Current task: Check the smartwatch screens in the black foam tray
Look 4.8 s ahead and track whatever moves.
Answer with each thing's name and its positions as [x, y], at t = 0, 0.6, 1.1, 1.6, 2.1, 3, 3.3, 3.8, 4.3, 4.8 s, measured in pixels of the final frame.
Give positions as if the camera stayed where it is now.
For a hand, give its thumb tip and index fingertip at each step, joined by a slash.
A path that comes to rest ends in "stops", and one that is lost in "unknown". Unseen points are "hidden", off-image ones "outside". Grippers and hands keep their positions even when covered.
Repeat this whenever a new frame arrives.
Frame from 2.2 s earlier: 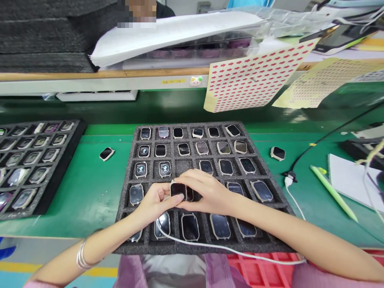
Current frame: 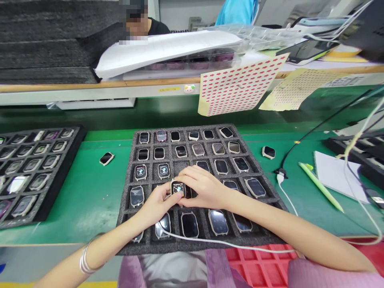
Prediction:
silver smartwatch body: [178, 189] [183, 169] stops
silver smartwatch body: [203, 166] [204, 166] [199, 172] [192, 180] [193, 181] [193, 184] [193, 184] [205, 165] stops
silver smartwatch body: [221, 166] [221, 166] [221, 166] [221, 166] [221, 166] [221, 166] [221, 166] [222, 167] [222, 168] [195, 182]
black charging puck with white cable: hidden [176, 180] [185, 169] hidden hidden hidden hidden [193, 184] [194, 183] [188, 181]
left hand: [184, 192]/[186, 192] [186, 185]/[186, 181] [199, 179]/[198, 165] [199, 183]/[200, 182] [202, 190]/[200, 184] [200, 189]/[199, 189] [200, 189]/[198, 192] [204, 190]/[202, 183] [204, 190]/[203, 187] [202, 190]/[202, 182]
right hand: [179, 197]/[175, 184] [199, 169]/[196, 162] unknown

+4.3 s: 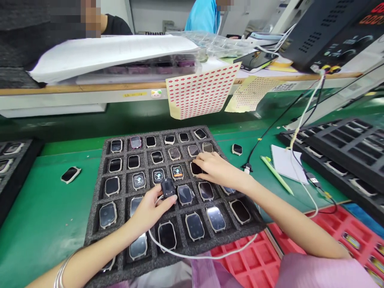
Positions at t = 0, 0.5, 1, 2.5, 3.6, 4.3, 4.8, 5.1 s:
silver smartwatch body: [196, 168] [169, 187] [167, 191] [166, 191] [168, 195] [168, 196] [169, 200] [169, 200]
left hand: [177, 195]/[177, 191] [175, 194]/[176, 185] [174, 194]/[176, 189] [167, 190]/[174, 199] [171, 196]/[172, 193] [172, 198]/[174, 212] stops
right hand: [199, 173]/[196, 164] [172, 197]/[167, 183] [167, 200]/[166, 184] [170, 186]/[163, 181] [171, 206]/[160, 185] [175, 197]/[163, 184] stops

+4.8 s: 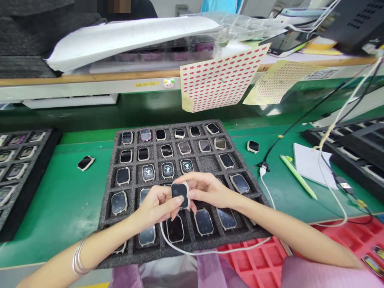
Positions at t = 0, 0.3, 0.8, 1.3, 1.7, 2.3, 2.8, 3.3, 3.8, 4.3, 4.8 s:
silver smartwatch body: [180, 195] [179, 195] [177, 181] [166, 175] [104, 178] [71, 215] stops
silver smartwatch body: [226, 161] [226, 161] [226, 161] [226, 161] [226, 161] [226, 161] [226, 161] [228, 159] [224, 157] [167, 192] [168, 191]
black charging puck with white cable: hidden hidden hidden hidden [170, 191] [173, 191] [168, 188] [133, 189] [143, 198] hidden hidden
left hand: [184, 197]/[187, 209] [183, 196]/[185, 209] [187, 199]/[184, 190] [174, 196]/[163, 186] [179, 200]/[169, 201] [180, 201]/[184, 173] [172, 184]/[172, 195] [147, 211]/[146, 194] [147, 213]/[151, 205] [173, 203]/[175, 195] [172, 195]/[172, 194]
right hand: [188, 196]/[173, 182] [186, 193]/[173, 182] [177, 191]/[168, 177] [166, 183]/[159, 170] [99, 192]/[99, 172] [69, 184]/[72, 164] [168, 151]/[169, 153] [232, 165]/[223, 157] [222, 168]/[216, 154] [170, 201]/[159, 187] [169, 201]/[157, 185]

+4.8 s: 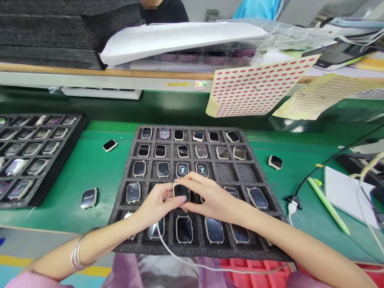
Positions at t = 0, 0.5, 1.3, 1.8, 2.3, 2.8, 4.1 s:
silver smartwatch body: [89, 198] [89, 198] [111, 162] [114, 157] stops
silver smartwatch body: [182, 193] [181, 194] [188, 192] [196, 196] [250, 175] stops
silver smartwatch body: [257, 198] [257, 198] [257, 198] [257, 198] [257, 198] [257, 194] [205, 204]
left hand: [188, 197]/[187, 196] [187, 198]/[178, 190] [124, 162]/[109, 151] [215, 218]/[211, 194] [220, 212]/[219, 204] [216, 209]/[217, 202] [216, 211]/[208, 205]
right hand: [183, 203]/[174, 184] [181, 204]/[173, 186] [192, 205]/[184, 184] [203, 209]/[197, 186] [263, 188]/[255, 171] [256, 202]/[249, 185] [208, 213]/[202, 194]

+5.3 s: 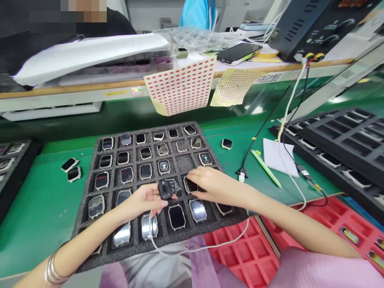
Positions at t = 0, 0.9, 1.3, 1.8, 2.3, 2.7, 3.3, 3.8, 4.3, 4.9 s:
silver smartwatch body: [191, 185] [164, 188] [163, 191] [164, 194] [166, 197] [167, 195] [181, 187] [192, 181] stops
silver smartwatch body: hidden hidden hidden hidden hidden hidden [166, 188] [144, 196] [141, 194] [143, 199]
black charging puck with white cable: [166, 190] hidden hidden hidden hidden hidden [145, 194] hidden hidden hidden
left hand: [169, 203]/[173, 194] [169, 193]/[168, 196] [168, 195]/[163, 199] [168, 196]/[164, 199] [169, 200]/[168, 199] [170, 201]/[172, 196] [149, 204]/[154, 200] [148, 213]/[153, 197] [149, 203]/[151, 200] [151, 204]/[150, 205]
right hand: [192, 190]/[189, 184] [163, 199]/[155, 185] [161, 202]/[154, 184] [162, 207]/[154, 183] [164, 208]/[156, 187] [166, 206]/[161, 186] [169, 195]/[169, 184] [149, 205]/[142, 186] [143, 207]/[136, 191] [144, 212]/[140, 188]

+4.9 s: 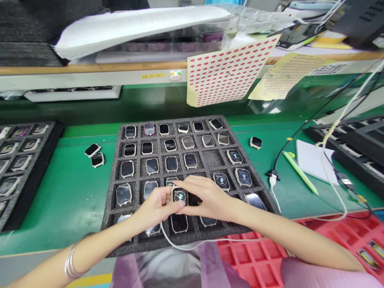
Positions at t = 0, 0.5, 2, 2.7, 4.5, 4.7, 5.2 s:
silver smartwatch body: [179, 197] [179, 197] hidden [196, 181] stops
silver smartwatch body: hidden hidden [167, 206] [159, 201] [150, 204] stops
right hand: [178, 210]/[173, 185] [179, 210]/[172, 183] [170, 217]/[166, 195] [162, 213]/[155, 194] [159, 208]/[149, 194] [158, 206]/[147, 191] [160, 207]/[146, 190]

